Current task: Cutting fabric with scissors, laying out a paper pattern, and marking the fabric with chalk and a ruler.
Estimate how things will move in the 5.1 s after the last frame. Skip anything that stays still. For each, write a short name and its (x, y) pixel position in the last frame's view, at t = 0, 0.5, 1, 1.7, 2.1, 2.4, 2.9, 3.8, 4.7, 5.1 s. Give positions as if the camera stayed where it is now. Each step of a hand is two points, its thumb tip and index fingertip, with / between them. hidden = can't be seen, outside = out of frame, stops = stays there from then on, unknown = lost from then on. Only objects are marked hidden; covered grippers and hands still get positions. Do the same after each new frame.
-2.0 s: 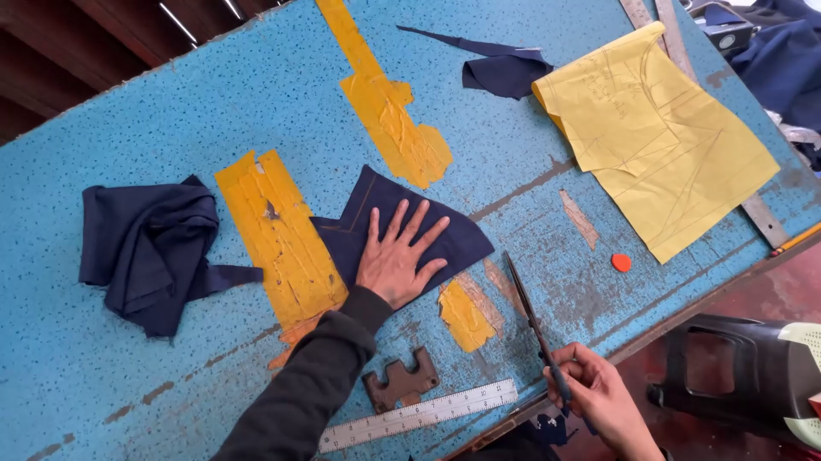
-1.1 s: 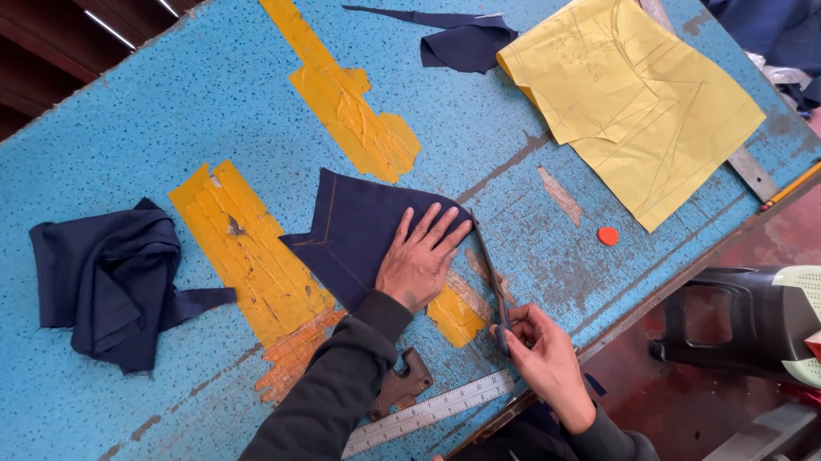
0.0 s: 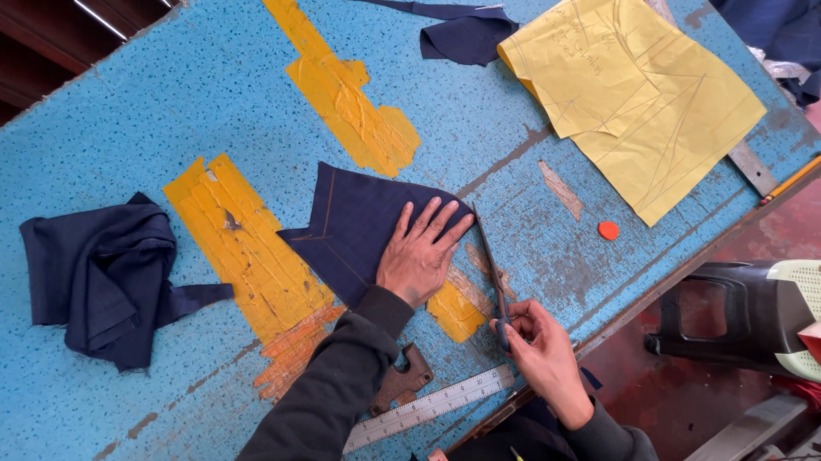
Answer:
large metal scissors: (496, 282) (523, 273) (576, 223) (574, 193) (534, 165) (534, 165) (562, 179) (592, 199) (599, 276) (596, 275)
navy fabric panel with chalk lines: (367, 232) (370, 232) (396, 233) (393, 227) (384, 224) (433, 293) (471, 256) (486, 246) (474, 236) (470, 237)
left hand: (453, 244)/(471, 216) (452, 243)/(467, 215) (326, 194)/(325, 195) (332, 200)/(330, 200) (393, 259)/(393, 244) (429, 383)/(446, 365) (382, 140)/(375, 126) (510, 210)/(472, 163) (528, 221)/(493, 174) (533, 226)/(496, 177)
right hand: (501, 321)/(500, 321) (534, 318)/(534, 307) (590, 274)/(599, 257) (601, 236)/(609, 216) (530, 254)/(514, 181) (506, 289)/(489, 293) (575, 217)/(575, 203) (633, 239)/(627, 219) (617, 305)/(613, 301) (612, 300)/(607, 301)

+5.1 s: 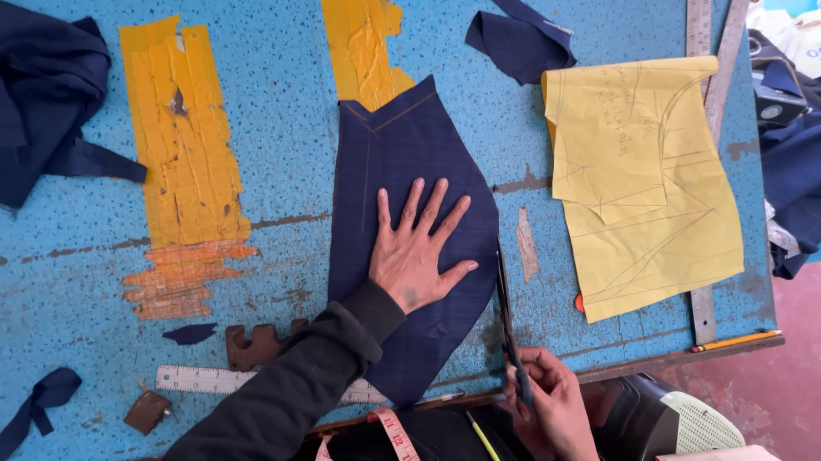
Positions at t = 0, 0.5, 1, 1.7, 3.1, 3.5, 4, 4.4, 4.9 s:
large metal scissors: (509, 336) (509, 331) (508, 324) (513, 320) (517, 276) (512, 268) (506, 251) (497, 235) (488, 216)
navy fabric panel with chalk lines: (413, 241) (414, 242) (413, 243) (420, 251) (433, 266) (431, 261) (433, 254) (429, 251) (426, 251)
left hand: (477, 262)/(467, 197) (477, 263)/(466, 199) (477, 271)/(469, 206) (479, 291)/(480, 225) (480, 247)/(473, 177) (481, 227)/(473, 155) (474, 206)/(469, 138) (474, 206)/(467, 134) (472, 205)/(464, 131)
right hand: (510, 365)/(507, 363) (503, 366)/(506, 360) (505, 359)/(505, 354) (511, 357)/(511, 350) (511, 312)/(517, 315) (503, 308)/(514, 310) (495, 288)/(505, 288) (484, 272)/(497, 273) (470, 249)/(485, 253)

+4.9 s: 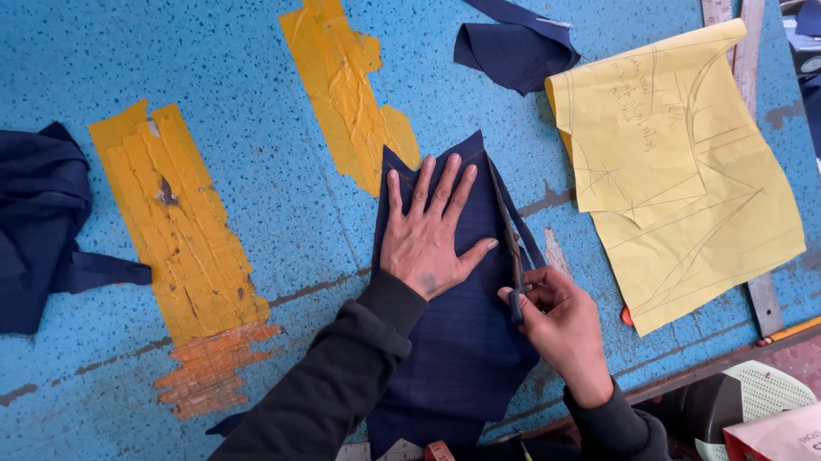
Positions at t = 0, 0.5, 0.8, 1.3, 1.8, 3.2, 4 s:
large metal scissors: (514, 250) (523, 240) (589, 228) (574, 294) stops
navy fabric panel with chalk lines: (455, 301) (458, 303) (441, 288) (417, 253) (338, 242) (387, 294) (378, 275)
left hand: (495, 240)/(473, 165) (496, 242)/(474, 168) (471, 213)/(436, 142) (445, 244)/(410, 191) (361, 240)/(326, 176) (491, 319)/(462, 246) (443, 292)/(438, 276)
right hand: (501, 289)/(518, 289) (511, 283)/(520, 272) (589, 275)/(603, 256) (473, 404)/(460, 378) (616, 331)/(613, 308) (518, 241)/(525, 235) (465, 280)/(469, 272)

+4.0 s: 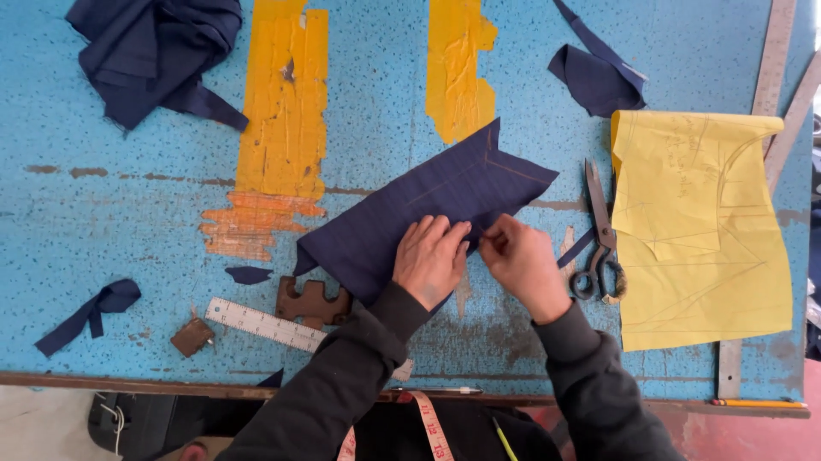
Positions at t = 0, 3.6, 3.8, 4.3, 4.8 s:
crumpled navy fabric bundle: (154, 51) (154, 51) (154, 51) (191, 26) outside
navy scrap with long tail: (598, 77) (598, 77) (596, 64) (592, 34) outside
large navy cloth: hidden hidden outside (339, 107) (339, 107)
left hand: (466, 243)/(466, 230) (236, 149)/(211, 126) (130, 67)/(85, 36) (185, 46)/(154, 42) (517, 65)/outside

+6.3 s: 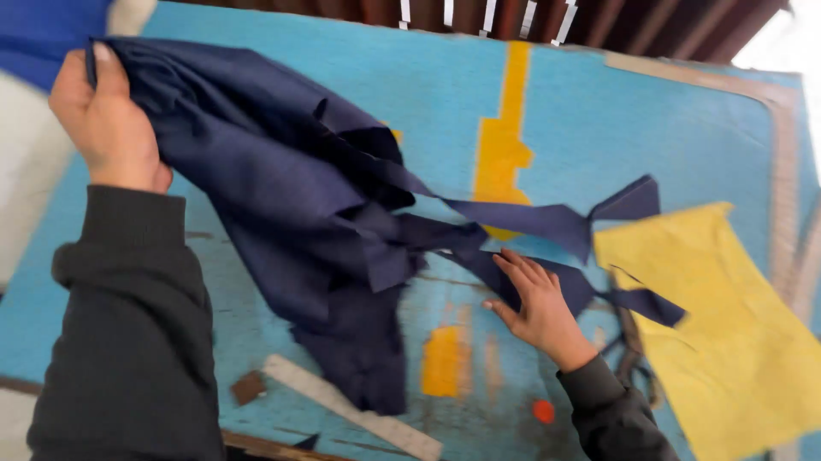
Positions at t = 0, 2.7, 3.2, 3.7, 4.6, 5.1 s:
large navy cloth: (295, 205) (267, 150) (340, 101) (329, 179) (310, 258) (332, 291)
left hand: (96, 47)/(105, 86) outside outside (26, 278)/(34, 243) (21, 239)/(26, 223) outside

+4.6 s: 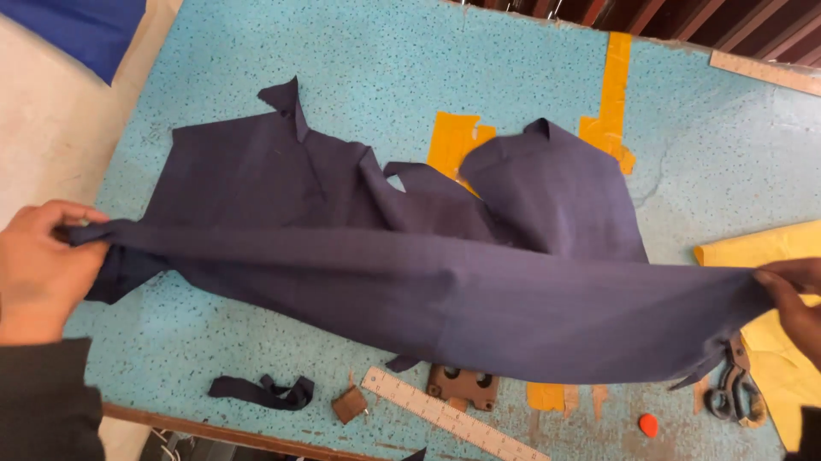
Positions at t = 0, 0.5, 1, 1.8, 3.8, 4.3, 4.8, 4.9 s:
large navy cloth: (423, 262) (398, 285) (405, 243) (442, 206) (446, 70) (222, 176) (309, 234) (362, 235)
left hand: (101, 237)/(105, 218) (52, 356)/(60, 332) (121, 186)/(112, 175) (176, 117)/(191, 116) outside unknown

